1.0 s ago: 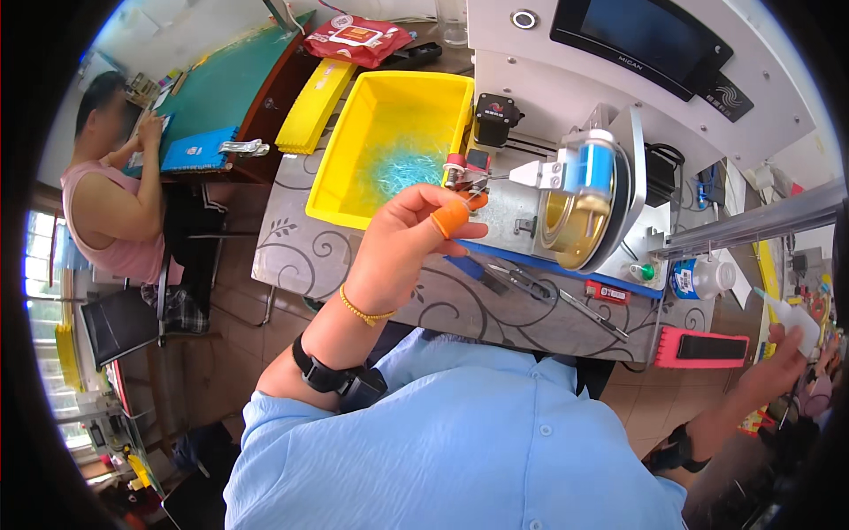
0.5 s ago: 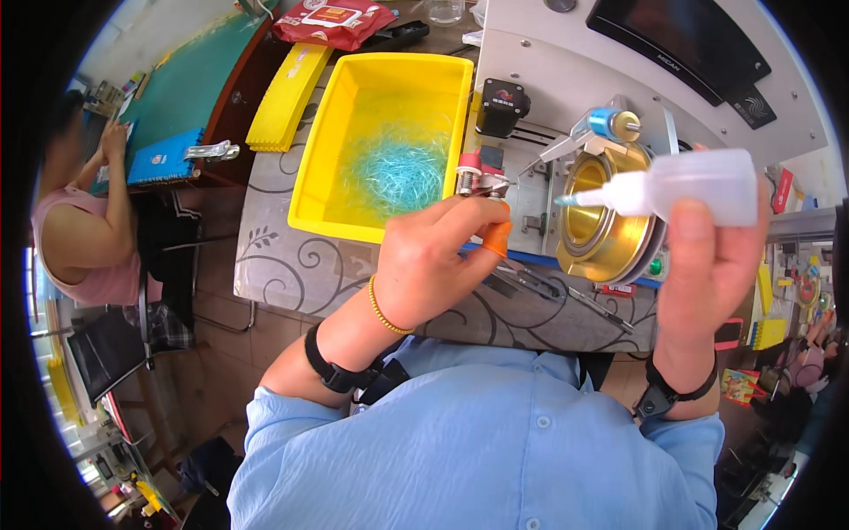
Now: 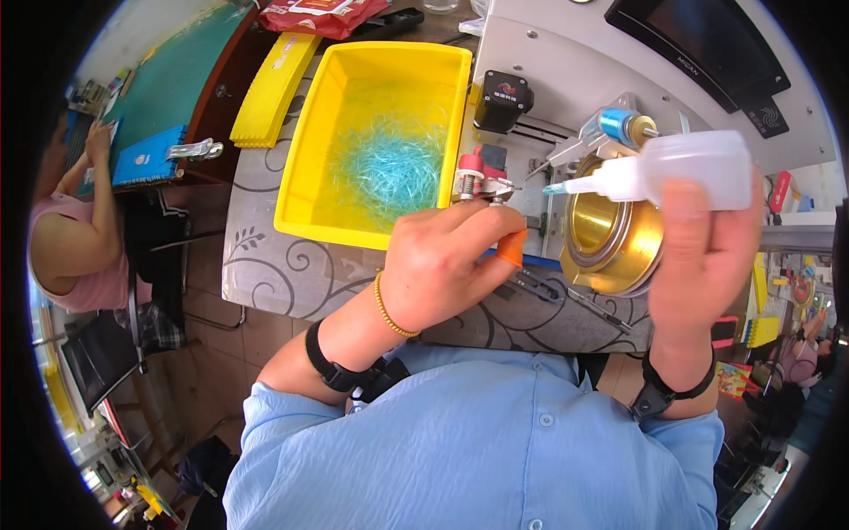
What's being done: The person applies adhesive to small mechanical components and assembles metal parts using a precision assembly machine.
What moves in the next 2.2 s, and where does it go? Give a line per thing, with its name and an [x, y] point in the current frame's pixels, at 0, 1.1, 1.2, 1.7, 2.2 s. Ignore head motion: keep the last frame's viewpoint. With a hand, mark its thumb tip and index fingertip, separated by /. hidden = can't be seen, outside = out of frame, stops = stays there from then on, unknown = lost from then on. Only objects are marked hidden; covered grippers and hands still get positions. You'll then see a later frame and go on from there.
translucent white glue bottle with needle tip: [679, 172] [665, 102] [674, 118] [662, 162] [660, 156]
right hand: [684, 196]/[695, 134] [675, 111]/[657, 74] [676, 127]/[667, 84] [645, 186]/[673, 133] [644, 182]/[669, 132]

